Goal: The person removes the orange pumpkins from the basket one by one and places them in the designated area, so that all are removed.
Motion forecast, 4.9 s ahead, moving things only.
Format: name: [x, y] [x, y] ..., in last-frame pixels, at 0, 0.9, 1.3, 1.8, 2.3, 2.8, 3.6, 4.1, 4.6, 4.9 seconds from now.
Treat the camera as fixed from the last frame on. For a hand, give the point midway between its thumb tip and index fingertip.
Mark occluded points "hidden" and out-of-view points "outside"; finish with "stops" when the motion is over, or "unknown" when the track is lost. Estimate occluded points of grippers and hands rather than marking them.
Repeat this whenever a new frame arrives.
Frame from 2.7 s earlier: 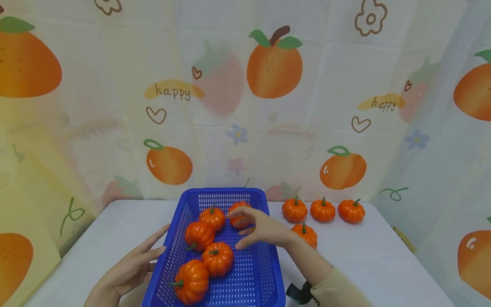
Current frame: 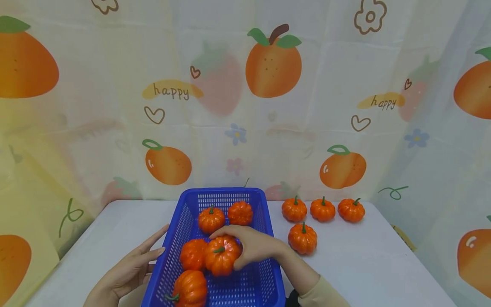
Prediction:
small orange pumpkin: [222, 256] [269, 217] [298, 210] [327, 212] [337, 224] [337, 232] [335, 237] stops
right hand: [218, 252] [265, 214] [294, 207] [323, 209] [332, 221] [332, 228] [331, 232] [331, 231] [330, 218] [323, 207]

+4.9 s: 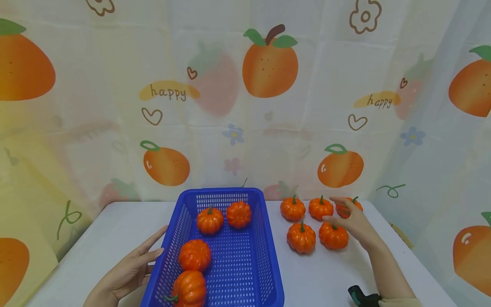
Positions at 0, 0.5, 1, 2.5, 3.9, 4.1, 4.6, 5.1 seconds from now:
small orange pumpkin: [189, 290] [189, 290] [189, 290] [192, 291] [205, 290] [208, 284] [239, 248] [295, 226]
right hand: [320, 206] [289, 205] [243, 227] [188, 288] [202, 290] [205, 281] [237, 246] [292, 224]

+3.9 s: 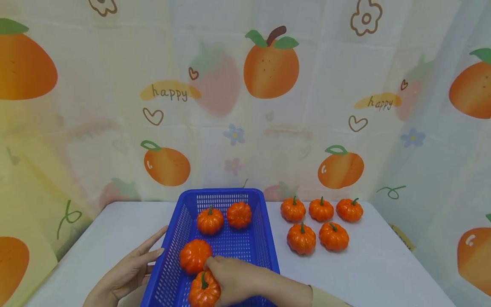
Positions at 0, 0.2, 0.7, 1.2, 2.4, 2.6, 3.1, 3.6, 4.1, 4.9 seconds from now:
small orange pumpkin: [205, 291] [208, 284] [240, 248] [296, 227] [376, 221] [375, 224] [368, 228] [366, 233] stops
right hand: [202, 290] [205, 281] [237, 246] [292, 224] [373, 218] [374, 222] [367, 225] [363, 230] [363, 229] [362, 212]

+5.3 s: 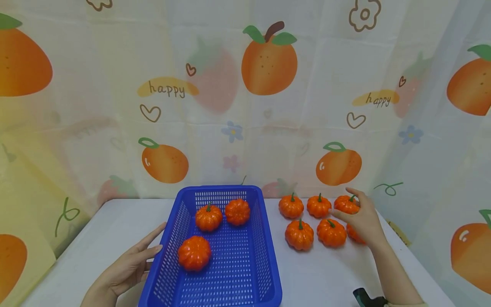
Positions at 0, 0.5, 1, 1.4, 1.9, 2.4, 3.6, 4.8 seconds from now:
small orange pumpkin: [194, 253] [194, 253] [194, 253] [194, 253] [194, 253] [193, 254] [200, 241] [253, 191]
right hand: [332, 198] [285, 193] [239, 185] [199, 196] [181, 228] [186, 253] [190, 242] [250, 194]

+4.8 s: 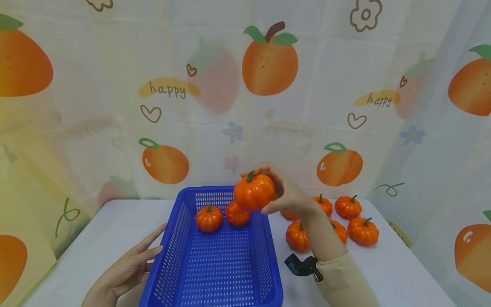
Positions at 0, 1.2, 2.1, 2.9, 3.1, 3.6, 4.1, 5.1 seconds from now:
small orange pumpkin: [254, 192] [302, 215] [309, 256] [311, 274] [311, 276] [312, 275] [318, 271] [318, 271]
right hand: [251, 194] [303, 213] [306, 250] [307, 266] [308, 266] [310, 266] [312, 257] [275, 196]

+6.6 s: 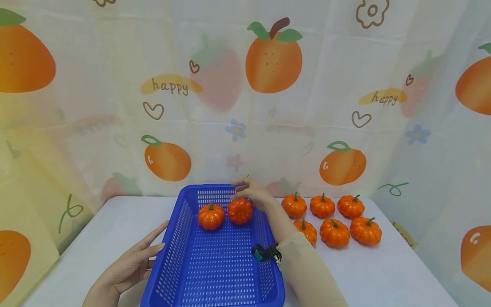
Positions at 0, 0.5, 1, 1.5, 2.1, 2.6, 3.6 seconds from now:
small orange pumpkin: [240, 211] [237, 214] [234, 219] [233, 205] [232, 182] [245, 166] [306, 188]
right hand: [227, 191] [227, 209] [228, 213] [229, 202] [230, 180] [243, 165] [303, 182]

